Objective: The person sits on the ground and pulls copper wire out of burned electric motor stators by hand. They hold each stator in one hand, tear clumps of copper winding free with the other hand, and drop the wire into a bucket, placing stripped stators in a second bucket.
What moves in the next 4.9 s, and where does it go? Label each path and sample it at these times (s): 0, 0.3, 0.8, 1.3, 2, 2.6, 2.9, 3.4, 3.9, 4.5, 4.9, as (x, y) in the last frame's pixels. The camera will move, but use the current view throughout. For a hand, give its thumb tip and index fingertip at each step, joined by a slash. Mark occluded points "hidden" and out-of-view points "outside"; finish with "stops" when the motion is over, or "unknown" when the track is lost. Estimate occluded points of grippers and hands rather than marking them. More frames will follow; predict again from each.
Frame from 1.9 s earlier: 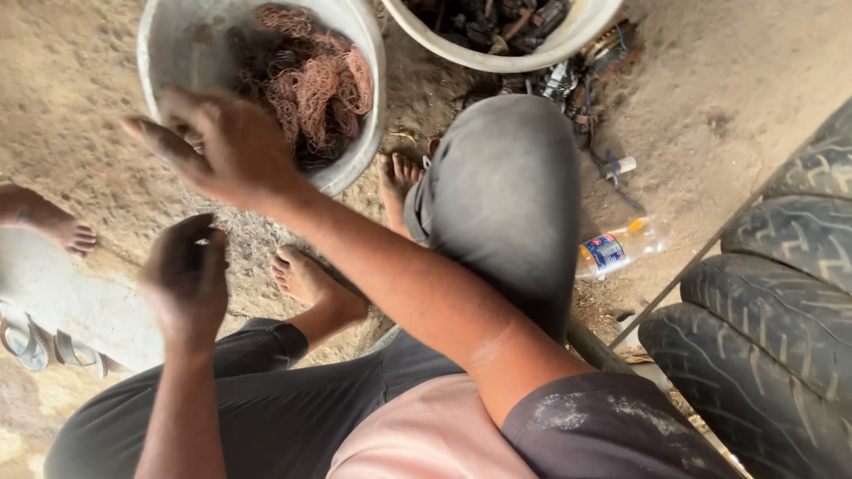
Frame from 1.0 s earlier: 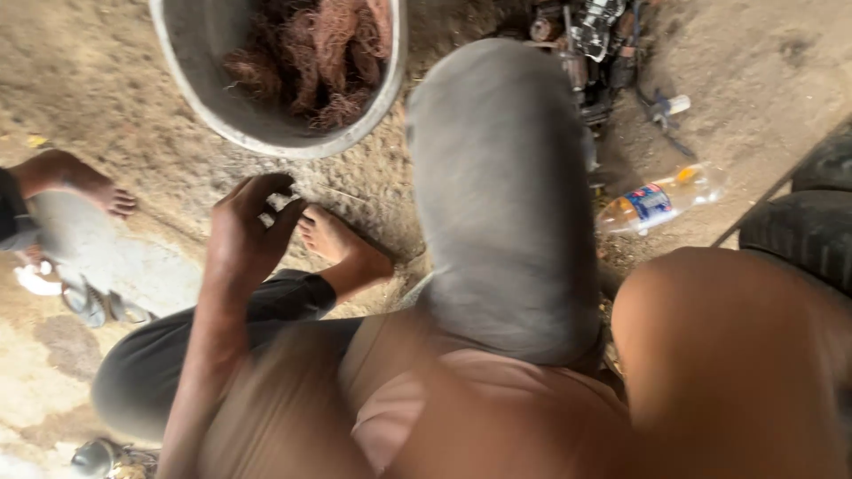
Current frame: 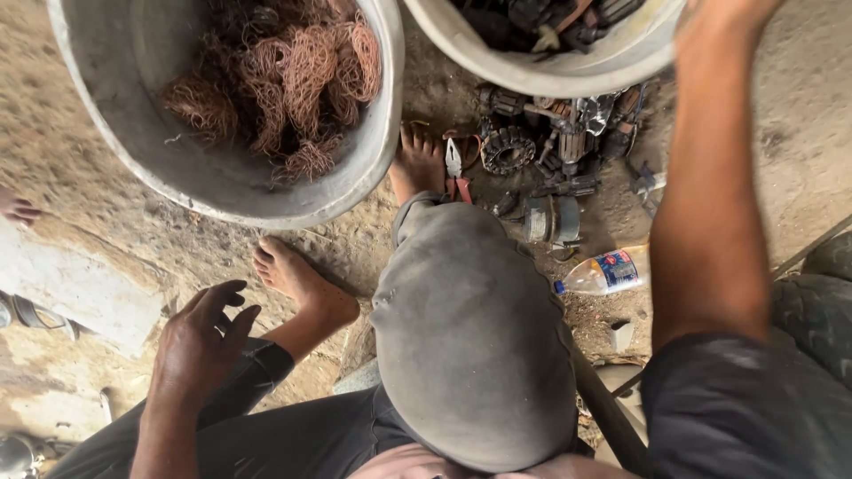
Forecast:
metal stator with copper windings: hidden hidden (659, 261) (659, 261) (610, 301) hidden hidden outside outside outside outside
strand of copper wire: hidden hidden hidden hidden hidden hidden hidden hidden (115, 348) (108, 325) (83, 291)
left hand: (255, 311)/(242, 284) (256, 319)/(241, 286) (252, 331)/(241, 297) (253, 330)/(241, 298) (264, 344)/(242, 303) outside/(28, 438) outside outside outside outside outside

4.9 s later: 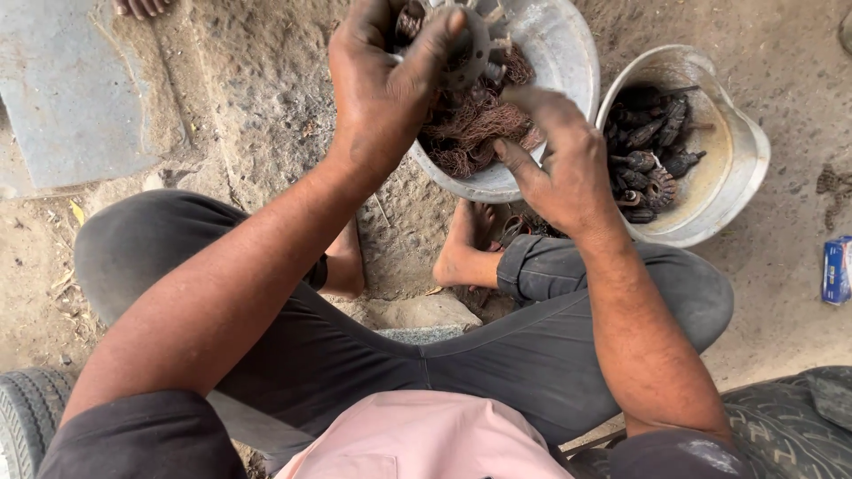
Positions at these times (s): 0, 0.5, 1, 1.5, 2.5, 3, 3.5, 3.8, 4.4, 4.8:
metal stator with copper windings: (453, 44) (468, 51) (447, 36) (468, 63) (461, 53) (466, 51) (464, 57) (462, 55) (466, 60) (474, 63)
strand of copper wire: (506, 106) (526, 114) (508, 105) (502, 127) (500, 104) (493, 135) (504, 103) (532, 109) (502, 115) (527, 114)
left hand: (457, 20)/(443, 8) (472, 27)/outside (456, 11)/outside (470, 40)/(454, 17) (465, 25)/(447, 4) (475, 19)/(456, 4) (468, 28)/(451, 5) (473, 40)/(451, 6) (470, 38)/(451, 34) (476, 31)/(456, 17)
right hand: (497, 137)/(500, 114) (537, 114)/(529, 118) (503, 128)/(507, 108) (499, 135)/(511, 84) (491, 141)/(491, 106) (520, 125)/(503, 128) (498, 138)/(497, 108) (532, 113)/(518, 116) (494, 136)/(507, 111) (530, 117)/(514, 115)

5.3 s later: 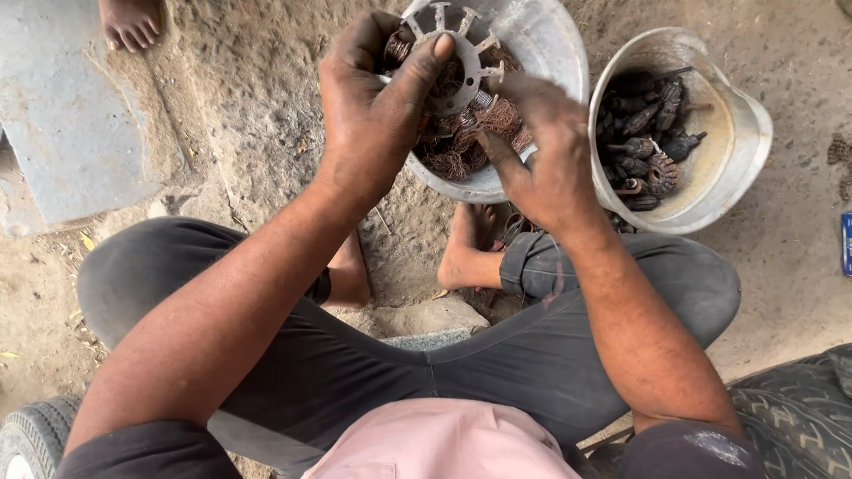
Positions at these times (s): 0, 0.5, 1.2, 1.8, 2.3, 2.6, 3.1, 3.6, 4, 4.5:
metal stator with copper windings: (443, 65) (432, 52) (444, 59) (447, 66) (436, 53) (442, 66) (451, 69) (439, 70) (456, 82) (455, 83)
strand of copper wire: (485, 114) (484, 140) (519, 92) (481, 115) (485, 141) (488, 124) (484, 132) (472, 145) (485, 133) (506, 118)
left hand: (444, 46)/(425, 45) (438, 30)/(415, 9) (449, 47)/(425, 28) (447, 45)/(428, 33) (444, 34)/(421, 16) (445, 46)/(423, 42) (457, 47)/(429, 42) (446, 37)/(422, 30) (468, 61)/(442, 33) (459, 59)/(440, 48)
right hand: (479, 131)/(490, 106) (507, 125)/(494, 133) (514, 106)/(499, 114) (479, 141)/(492, 113) (506, 121)/(499, 126) (490, 127)/(498, 111) (491, 134)/(483, 141) (489, 136)/(479, 149) (481, 134)/(485, 139) (513, 114)/(512, 124)

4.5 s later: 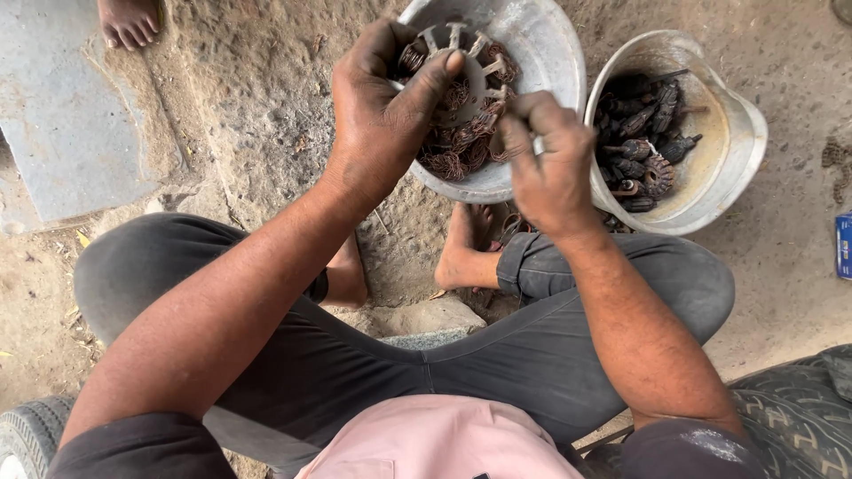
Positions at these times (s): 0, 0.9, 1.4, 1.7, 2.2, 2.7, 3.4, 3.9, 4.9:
metal stator with copper windings: (453, 82) (442, 64) (452, 76) (439, 63) (445, 71) (449, 72) (433, 52) (421, 52) (414, 39)
strand of copper wire: (503, 117) (471, 138) (483, 123) (510, 109) (469, 140) (527, 108) (464, 151) (465, 125) (462, 141)
left hand: (457, 59)/(438, 47) (445, 37)/(428, 34) (455, 54)/(433, 44) (450, 51)/(426, 34) (447, 49)/(424, 47) (461, 56)/(438, 33) (440, 41)/(410, 23) (425, 35)/(400, 33) (411, 19)/(387, 19)
right hand: (511, 113)/(509, 124) (488, 136)/(476, 141) (471, 139)/(474, 112) (500, 118)/(490, 119) (491, 132)/(483, 121) (519, 115)/(505, 120) (479, 145)/(471, 150) (462, 139)/(460, 126) (480, 138)/(464, 136)

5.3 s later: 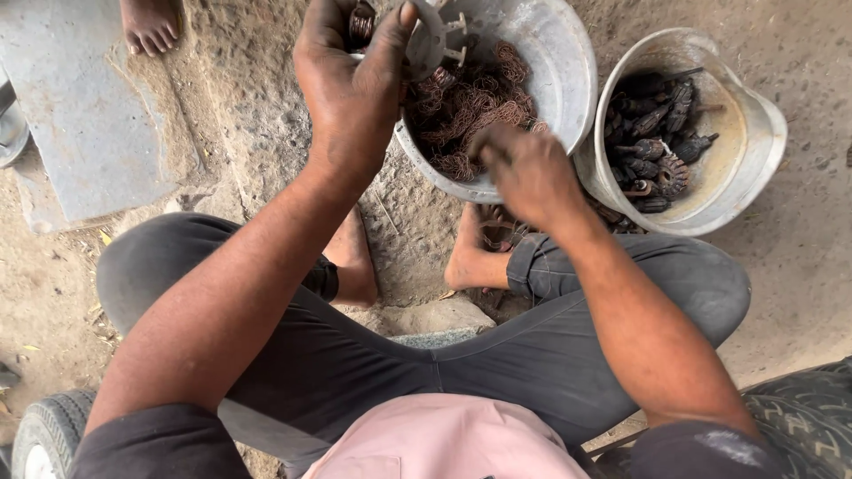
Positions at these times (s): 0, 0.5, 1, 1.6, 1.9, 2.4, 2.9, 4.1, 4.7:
metal stator with copper windings: (410, 36) (434, 59) (420, 44) (436, 62) (419, 43) (438, 67) (442, 86) (441, 67) (433, 77)
strand of copper wire: (477, 146) (502, 117) (465, 158) (475, 129) (477, 138) (509, 107) (483, 141) (489, 115) (493, 123)
left hand: (409, 9)/(387, 4) (439, 43)/(407, 44) (421, 22)/(400, 14) (436, 41)/(412, 40) (421, 23)/(401, 9) (432, 44)/(414, 49) (454, 77)/(417, 68) (436, 58)/(417, 52) (437, 61)/(415, 43)
right hand: (481, 151)/(472, 142) (496, 128)/(483, 131) (483, 142)/(473, 148) (484, 131)/(472, 137) (499, 134)/(482, 131) (504, 115)/(493, 115) (475, 146)/(471, 124) (497, 125)/(497, 109) (497, 138)/(487, 136)

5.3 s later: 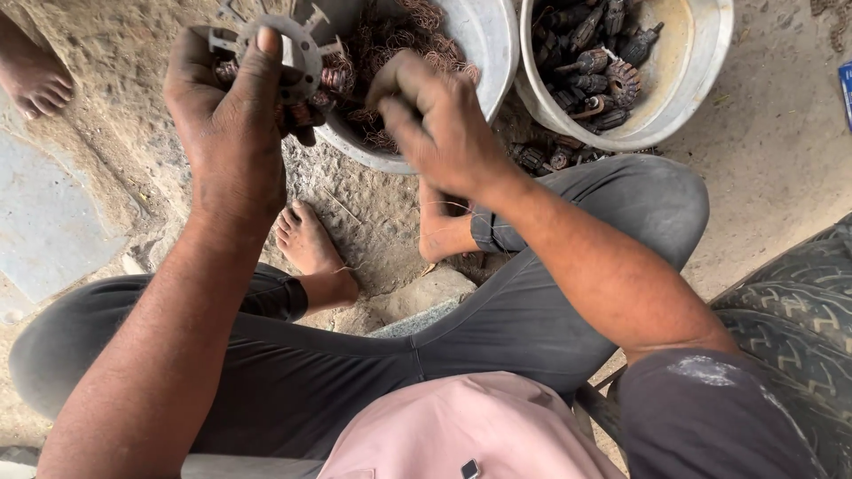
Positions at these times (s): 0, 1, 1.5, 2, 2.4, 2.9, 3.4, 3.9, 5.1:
metal stator with copper windings: (276, 61) (312, 61) (291, 41) (270, 33) (317, 63) (290, 37) (306, 62) (275, 38) (292, 38)
strand of copper wire: (375, 105) (383, 85) (384, 106) (403, 81) (395, 87) (383, 128) (394, 78) (374, 131) (393, 118)
left hand: (266, 40)/(255, 44) (302, 38)/(289, 35) (275, 28)/(251, 19) (260, 20)/outside (311, 44)/(290, 32) (275, 25)/(256, 19) (298, 42)/(276, 39) (256, 11)/(248, 26) (280, 18)/(267, 30)
right hand: (385, 95)/(380, 101) (386, 93)/(380, 105) (393, 91)/(386, 96) (402, 86)/(399, 89) (400, 95)/(394, 110) (396, 105)/(395, 119) (394, 93)/(393, 109) (392, 103)/(392, 114) (403, 100)/(392, 102)

